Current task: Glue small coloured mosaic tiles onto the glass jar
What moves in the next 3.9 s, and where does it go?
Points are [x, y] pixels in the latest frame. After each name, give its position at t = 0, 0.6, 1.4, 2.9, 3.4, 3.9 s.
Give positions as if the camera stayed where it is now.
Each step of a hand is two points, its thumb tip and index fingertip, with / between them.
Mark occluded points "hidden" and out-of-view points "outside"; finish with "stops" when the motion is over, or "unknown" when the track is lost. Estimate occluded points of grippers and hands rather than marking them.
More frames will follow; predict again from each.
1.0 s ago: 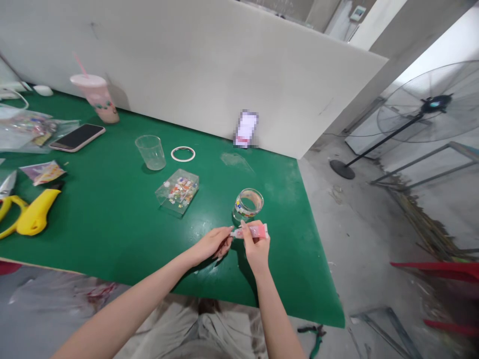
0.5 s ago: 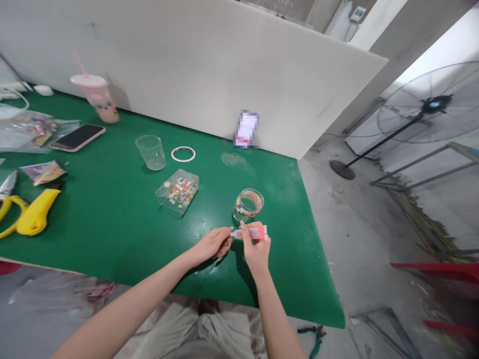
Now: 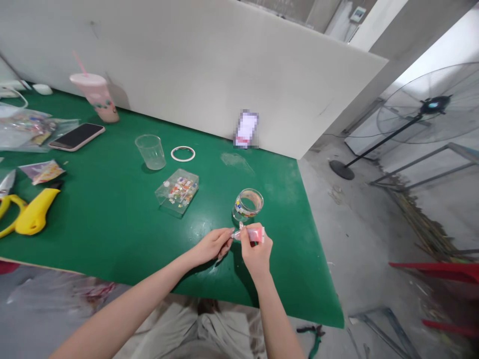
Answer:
glass jar with mosaic tiles: [248, 207] [248, 207] [248, 207] [236, 226] stops
pink glue tube: [250, 234] [250, 235] [266, 232] hidden hidden [260, 235]
left hand: [236, 229]/[228, 245] [235, 229]/[227, 245] [232, 223]/[224, 239] [227, 221]/[222, 234] [229, 228]/[226, 239] [228, 227]/[231, 233]
right hand: [243, 229]/[243, 234] [244, 229]/[244, 236] [264, 226]/[282, 215] [244, 234]/[244, 207] stops

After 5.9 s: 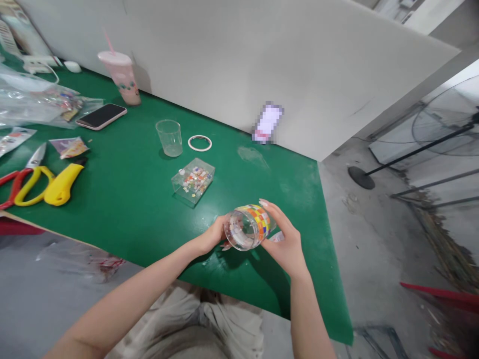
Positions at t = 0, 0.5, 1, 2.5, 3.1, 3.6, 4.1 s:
glass jar with mosaic tiles: [248, 226] [248, 227] [246, 226] [256, 232] [293, 216] [293, 242] [292, 280]
left hand: [238, 217]/[246, 227] [238, 218]/[244, 227] [236, 216]/[242, 226] [245, 246]/[226, 190] [216, 216]/[217, 217] [219, 223]/[217, 229] [223, 231]/[220, 213]
right hand: [258, 232]/[261, 207] [260, 233]/[261, 207] [259, 232]/[259, 206] [271, 241]/[244, 235] [290, 229]/[279, 210] unknown

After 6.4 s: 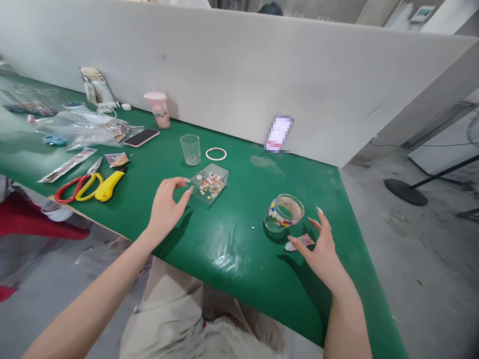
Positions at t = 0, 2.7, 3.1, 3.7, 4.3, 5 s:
pink glue tube: [299, 242] [299, 242] [301, 247] [275, 240] [285, 240] [297, 244]
small white mosaic tile: hidden hidden [204, 218] [246, 228] [248, 231] hidden
left hand: [193, 191]/[191, 182] [203, 192]/[203, 194] [207, 215]/[203, 220] [251, 220]/[257, 229] [251, 231]/[257, 228] [252, 227]/[249, 236]

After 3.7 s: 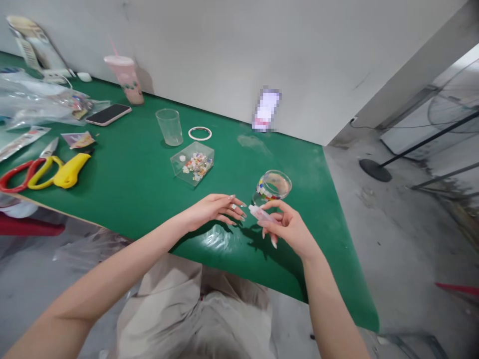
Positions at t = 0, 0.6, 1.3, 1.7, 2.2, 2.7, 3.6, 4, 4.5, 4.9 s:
pink glue tube: [263, 215] [272, 213] [282, 216] [280, 216] [278, 215] [270, 216] [256, 218] [269, 215] [269, 216] [279, 215]
left hand: [238, 198]/[244, 207] [239, 209]/[245, 205] [239, 204]/[237, 214] [240, 204]/[239, 217] [245, 213]/[236, 220] [245, 212]/[233, 218] [251, 219]/[241, 228] [249, 213]/[240, 235] [247, 219]/[245, 225] [236, 209]/[246, 207]
right hand: [259, 224]/[262, 214] [272, 218]/[271, 211] [289, 207]/[280, 210] [284, 205]/[274, 210] [281, 202]/[272, 214] [267, 207]/[263, 218] [241, 225]/[249, 228] [256, 214]/[265, 223] [257, 214]/[264, 224] [267, 209]/[274, 221]

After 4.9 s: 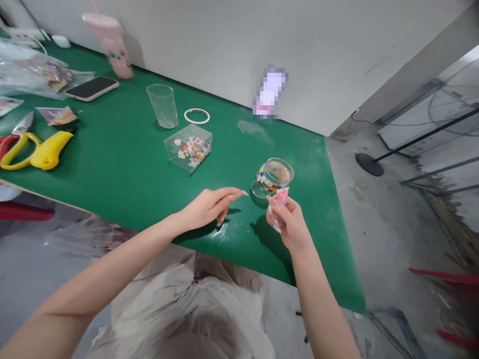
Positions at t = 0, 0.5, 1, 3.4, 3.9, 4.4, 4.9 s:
pink glue tube: [280, 204] [448, 249] outside outside [274, 217] [251, 213] [272, 205]
left hand: [234, 197]/[244, 196] [263, 259]/[246, 218] [283, 254]/[266, 216] [368, 296]/[380, 297] [240, 212]/[264, 216] [225, 215]/[245, 216] [226, 216]/[245, 219]
right hand: [268, 198]/[273, 210] [411, 236]/[426, 274] outside [454, 276]/[438, 311] [257, 223]/[259, 220] [237, 218]/[243, 222] [256, 205]/[253, 194]

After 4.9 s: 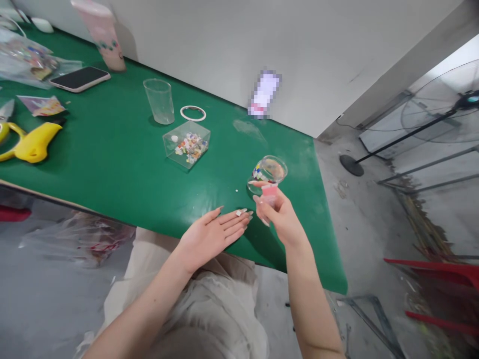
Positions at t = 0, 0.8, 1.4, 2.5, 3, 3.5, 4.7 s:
pink glue tube: [269, 197] [268, 207] [272, 204] [264, 207] stops
right hand: [255, 197]/[251, 188] [272, 191]/[251, 205] [264, 198]/[254, 206] [250, 202]/[247, 212] stops

